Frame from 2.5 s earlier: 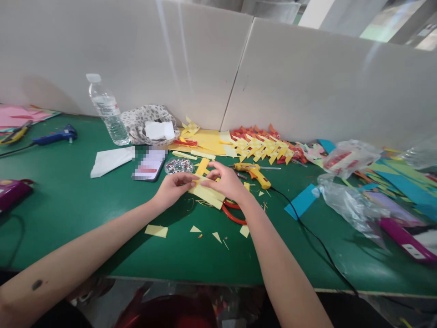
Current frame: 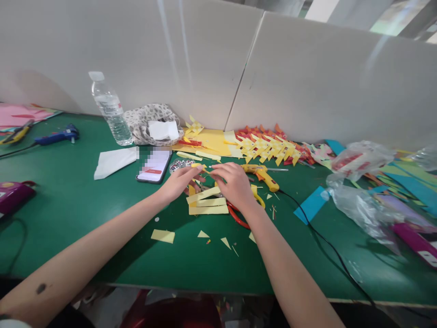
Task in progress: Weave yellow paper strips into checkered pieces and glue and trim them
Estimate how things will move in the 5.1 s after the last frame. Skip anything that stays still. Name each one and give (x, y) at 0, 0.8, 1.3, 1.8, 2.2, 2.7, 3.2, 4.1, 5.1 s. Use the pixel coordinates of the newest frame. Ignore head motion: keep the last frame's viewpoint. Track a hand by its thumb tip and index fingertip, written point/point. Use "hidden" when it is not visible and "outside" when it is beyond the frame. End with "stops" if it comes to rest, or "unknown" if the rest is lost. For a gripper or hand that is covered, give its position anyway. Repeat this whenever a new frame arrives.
long deep yellow paper strip: (202, 169) (198, 162) (191, 155) (196, 158) (214, 178) (240, 181) (234, 196) (230, 194) (227, 195)
left hand: (203, 168)/(206, 177) (195, 175)/(193, 175) (189, 170)/(189, 169) (192, 174)/(194, 173) (202, 194)/(206, 196) (205, 201)/(202, 195) (201, 215)/(197, 203) (201, 215)/(200, 201) (201, 206)/(202, 202)
right hand: (215, 175)/(209, 176) (202, 192)/(197, 196) unknown

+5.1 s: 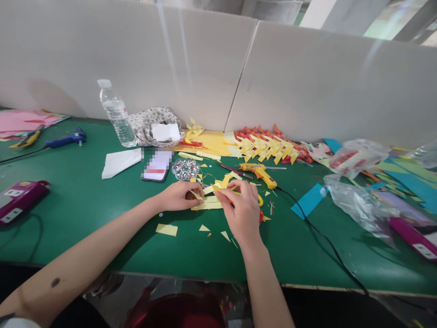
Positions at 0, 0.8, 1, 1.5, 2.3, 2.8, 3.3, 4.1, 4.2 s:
long deep yellow paper strip: (226, 190) (219, 201) (214, 195) (236, 218) (223, 227) (223, 230) (222, 229) (224, 237) (224, 237)
left hand: (202, 202)/(203, 198) (195, 201)/(201, 198) (195, 201)/(200, 198) (200, 201)/(201, 199) (195, 198)/(203, 197) stops
right hand: (220, 193)/(217, 193) (218, 194)/(221, 196) (221, 192)/(220, 191) (237, 183)/(238, 187) (215, 204)/(208, 193) (210, 201)/(209, 188) (216, 198)/(209, 191) (212, 205)/(203, 196) (211, 206)/(202, 198)

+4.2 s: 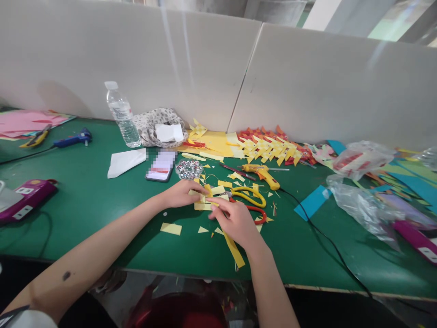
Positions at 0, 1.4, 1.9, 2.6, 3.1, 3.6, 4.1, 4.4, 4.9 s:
long deep yellow paper strip: (227, 237) (213, 216) (219, 225) (218, 223) (214, 200) (207, 221) (200, 223) stops
left hand: (199, 196)/(209, 195) (199, 197)/(209, 195) (199, 196)/(209, 195) (197, 195)/(202, 196) (196, 196)/(200, 196) (195, 195)/(200, 195) (195, 194)/(199, 194) (195, 194)/(199, 193) (201, 185)/(204, 187)
right hand: (215, 206)/(205, 198) (226, 207)/(214, 185) (222, 197)/(223, 192) (214, 203)/(210, 201) (220, 198)/(221, 193) (207, 202)/(208, 200) (205, 207)/(204, 196) (208, 209)/(205, 199) (205, 210)/(201, 205)

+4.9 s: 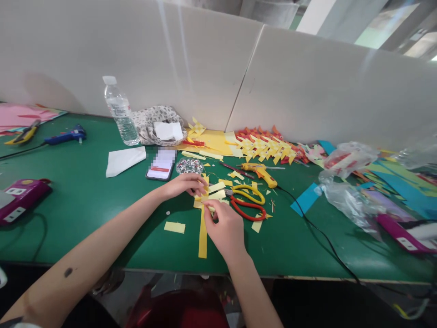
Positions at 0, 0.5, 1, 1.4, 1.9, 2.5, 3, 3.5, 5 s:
long deep yellow paper strip: (203, 223) (204, 219) (202, 218) (199, 200) (199, 202) (199, 209) (202, 209) (204, 211) (212, 215)
left hand: (204, 183)/(207, 186) (200, 187)/(206, 180) (194, 178)/(197, 175) (199, 174)/(197, 175) (197, 175)/(198, 170) (198, 173)/(197, 176) (194, 174)/(194, 175) (199, 181)/(200, 174) (198, 179)/(190, 189)
right hand: (209, 208)/(205, 204) (226, 174)/(226, 172) (217, 185)/(224, 187) (218, 176)/(226, 181) (219, 177)/(226, 182) (214, 186)/(215, 184) (215, 188)/(217, 190) (216, 179)/(220, 191) (209, 206)/(215, 196)

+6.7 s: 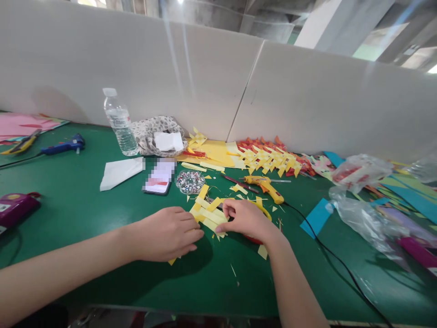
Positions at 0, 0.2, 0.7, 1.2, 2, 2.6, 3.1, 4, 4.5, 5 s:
woven piece of pale yellow paper strips: (208, 215) (209, 216) (211, 217) (214, 220) (213, 217) (219, 210) (223, 210) (202, 177) (215, 186) (222, 205)
long deep yellow paper strip: (200, 219) (199, 220) (182, 241) (178, 235) (182, 223) (192, 222) (201, 223) (193, 194) (200, 182) (209, 191)
small pale yellow paper rectangle: (170, 259) (170, 259) (170, 259) (163, 257) (160, 242) (172, 245) (192, 257) (198, 235) (212, 223) (237, 185)
left hand: (194, 246)/(200, 237) (191, 230)/(196, 231) (205, 225)/(195, 206) (202, 224)/(195, 209) (203, 212)/(200, 200) (212, 198)/(208, 194) (220, 197)/(214, 197) (197, 177)/(196, 174) (204, 181)/(208, 173) (213, 196)/(216, 187)
right hand: (217, 231)/(230, 218) (210, 212)/(222, 212) (215, 204)/(219, 203) (213, 209)/(220, 205) (219, 209)/(216, 199) (222, 198)/(226, 182) (228, 190)/(235, 179) (228, 194)/(226, 200) (213, 218)/(201, 204) (226, 192)/(226, 187)

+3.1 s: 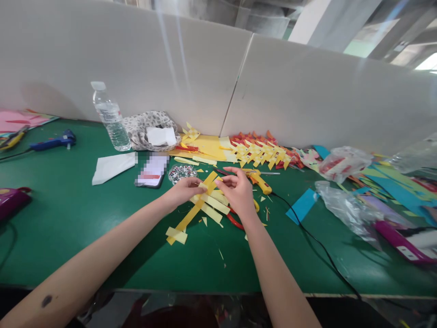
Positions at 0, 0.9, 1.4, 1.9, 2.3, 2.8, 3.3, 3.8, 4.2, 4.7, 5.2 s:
woven piece of pale yellow paper strips: (213, 200) (193, 169) (204, 175) (211, 194) (214, 207) (197, 173) (216, 190) (218, 183) stops
long deep yellow paper strip: (193, 212) (184, 185) (189, 173) (199, 181) (204, 191) (186, 168) (211, 212) (211, 203) (212, 199) stops
small pale yellow paper rectangle: (177, 235) (185, 217) (194, 200) (215, 168) (209, 178) (201, 192) (202, 171) (202, 190) hidden hidden hidden
left hand: (210, 187)/(205, 188) (188, 168)/(188, 166) (193, 171)/(197, 163) (202, 185)/(206, 177) (207, 196)/(213, 187) (190, 172)/(190, 166) (198, 206)/(212, 204) (197, 195)/(200, 177) (207, 192)/(210, 186) stops
right hand: (218, 181)/(224, 170) (216, 183)/(214, 189) (202, 206)/(191, 193) (214, 181)/(216, 177) (215, 182)/(219, 176) (227, 169)/(216, 194) (209, 187)/(204, 189) (214, 183)/(214, 176) (212, 183)/(214, 176) (211, 183)/(214, 178) (216, 178)/(218, 177)

